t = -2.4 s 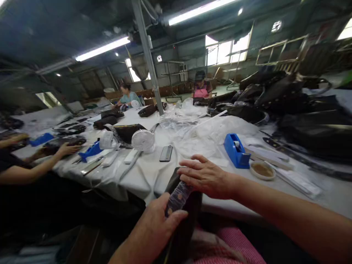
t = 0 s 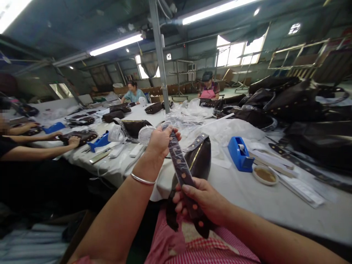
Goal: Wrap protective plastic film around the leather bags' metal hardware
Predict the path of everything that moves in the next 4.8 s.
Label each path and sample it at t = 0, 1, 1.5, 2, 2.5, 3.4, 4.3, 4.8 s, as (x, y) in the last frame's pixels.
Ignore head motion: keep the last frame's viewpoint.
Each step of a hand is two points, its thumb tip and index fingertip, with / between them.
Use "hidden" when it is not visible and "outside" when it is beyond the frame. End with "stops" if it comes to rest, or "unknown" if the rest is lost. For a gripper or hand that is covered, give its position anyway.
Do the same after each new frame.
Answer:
dark brown leather bag with studded strap: (195, 167) (193, 174) (201, 165) (202, 170) (205, 168) (200, 163) (206, 166) (215, 166)
left hand: (173, 126)/(171, 127) (172, 203)/(178, 184) (193, 176)/(196, 182) (200, 182)/(201, 190) (202, 186)/(205, 181) (211, 170)/(219, 178) (216, 182)/(219, 183) (221, 171)/(217, 173)
right hand: (181, 187)/(178, 191) (201, 163)/(200, 166) (203, 172)/(211, 182) (212, 175)/(211, 171) (203, 161)/(202, 171) (200, 159)/(199, 169) (210, 151)/(205, 160) (211, 159)/(204, 164)

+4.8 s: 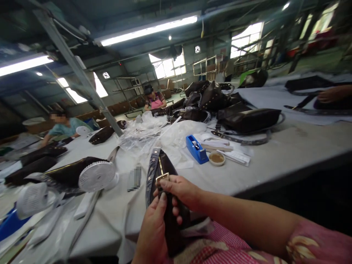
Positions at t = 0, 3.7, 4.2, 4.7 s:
dark brown leather bag with studded strap: (167, 187) hidden (154, 195) (150, 205)
small clear plastic sleeve: hidden (225, 136) (176, 181) (162, 203)
right hand: (159, 184)/(157, 190) (225, 134)/(224, 137) (178, 173)/(182, 177) (170, 209)/(175, 208)

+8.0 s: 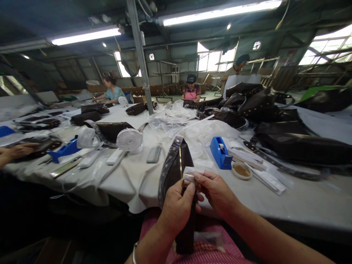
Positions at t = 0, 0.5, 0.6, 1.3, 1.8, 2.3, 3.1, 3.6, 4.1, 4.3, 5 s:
dark brown leather bag with studded strap: (177, 173) (177, 174) (177, 174) (177, 172) (177, 171) (176, 174) (172, 174) (170, 175) (174, 176) (176, 177) (176, 171)
small clear plastic sleeve: (193, 175) (193, 176) (194, 176) (192, 175) (193, 174) (192, 177) (188, 173) (179, 172) (179, 175) (185, 169) (192, 172)
left hand: (196, 181)/(199, 190) (197, 182)/(200, 190) (199, 185)/(200, 189) (194, 186)/(195, 186) (192, 188)/(194, 184) (190, 189)/(192, 197) (182, 187)/(183, 196) (179, 178)/(179, 190) unknown
right hand: (195, 174)/(191, 182) (192, 179)/(190, 182) (193, 177)/(190, 181) (197, 174)/(199, 187) (199, 183)/(194, 182) (194, 182)/(194, 189) (186, 191)/(188, 197) (189, 188)/(190, 196) (192, 185)/(192, 192) (194, 186)/(195, 194) (195, 184)/(196, 193)

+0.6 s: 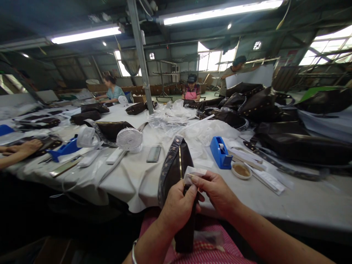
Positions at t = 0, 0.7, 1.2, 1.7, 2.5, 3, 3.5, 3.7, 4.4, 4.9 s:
dark brown leather bag with studded strap: (177, 173) (177, 171) (177, 171) (176, 173) (172, 173) (169, 175) (174, 176) (176, 176) (176, 171) (174, 173)
small clear plastic sleeve: (194, 175) (192, 174) (192, 174) (191, 177) (188, 173) (179, 171) (179, 175) (185, 168) (191, 171) (187, 170)
left hand: (199, 184)/(200, 189) (194, 186)/(195, 186) (191, 188)/(194, 184) (189, 189)/(191, 197) (182, 187)/(183, 196) (179, 177)/(179, 189) unknown
right hand: (192, 177)/(190, 181) (197, 174)/(198, 187) (199, 183)/(194, 182) (194, 182)/(194, 189) (186, 191)/(187, 197) (188, 188)/(190, 195) (192, 185)/(192, 192) (194, 186)/(194, 194) (195, 183)/(196, 192) (194, 185)/(193, 191)

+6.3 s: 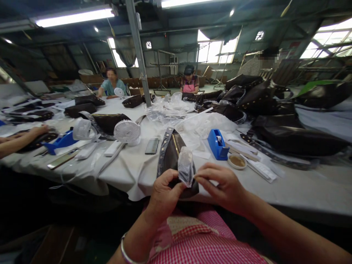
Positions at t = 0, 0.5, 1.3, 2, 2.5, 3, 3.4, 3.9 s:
dark brown leather bag with studded strap: (175, 161) (183, 158) (176, 161) (177, 165) (179, 169) (181, 170) (168, 162) (172, 178)
small clear plastic sleeve: (186, 167) (190, 164) (191, 171) (201, 168) (203, 168) (198, 173) (196, 176) (192, 184)
left hand: (185, 183)/(186, 182) (188, 186)/(190, 183) (191, 188)/(193, 199) (189, 192)/(190, 201) (166, 199)/(162, 192) unknown
right hand: (198, 178)/(195, 181) (189, 164)/(189, 168) (195, 170)/(191, 176) (197, 170)/(194, 168) (200, 156)/(200, 157) (189, 161)/(191, 157) (166, 179)/(163, 169) (157, 144)/(161, 151)

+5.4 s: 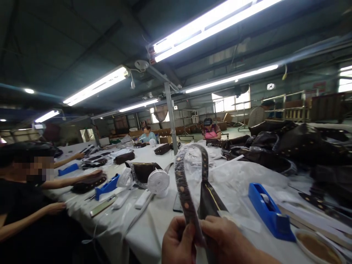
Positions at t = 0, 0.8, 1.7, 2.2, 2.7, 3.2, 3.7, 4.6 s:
dark brown leather bag with studded strap: (212, 216) (218, 242) (210, 236) (207, 229) (217, 246) (206, 229) (221, 245) (226, 247)
small clear plastic sleeve: (237, 222) outside hidden hidden outside outside outside outside
left hand: (193, 224)/(192, 232) (192, 232)/(192, 234) (191, 229)/(192, 235) (198, 253)/(204, 250) (199, 242)/(202, 239) (196, 236)/(201, 236) (206, 245)/(210, 236) (207, 239)/(210, 226)
right hand: (204, 237)/(198, 244) (202, 232)/(197, 225) (198, 243)/(201, 251) (193, 242)/(198, 247) (197, 246)/(197, 246) (195, 247)/(199, 256) (202, 227)/(209, 241) (204, 228)/(209, 236)

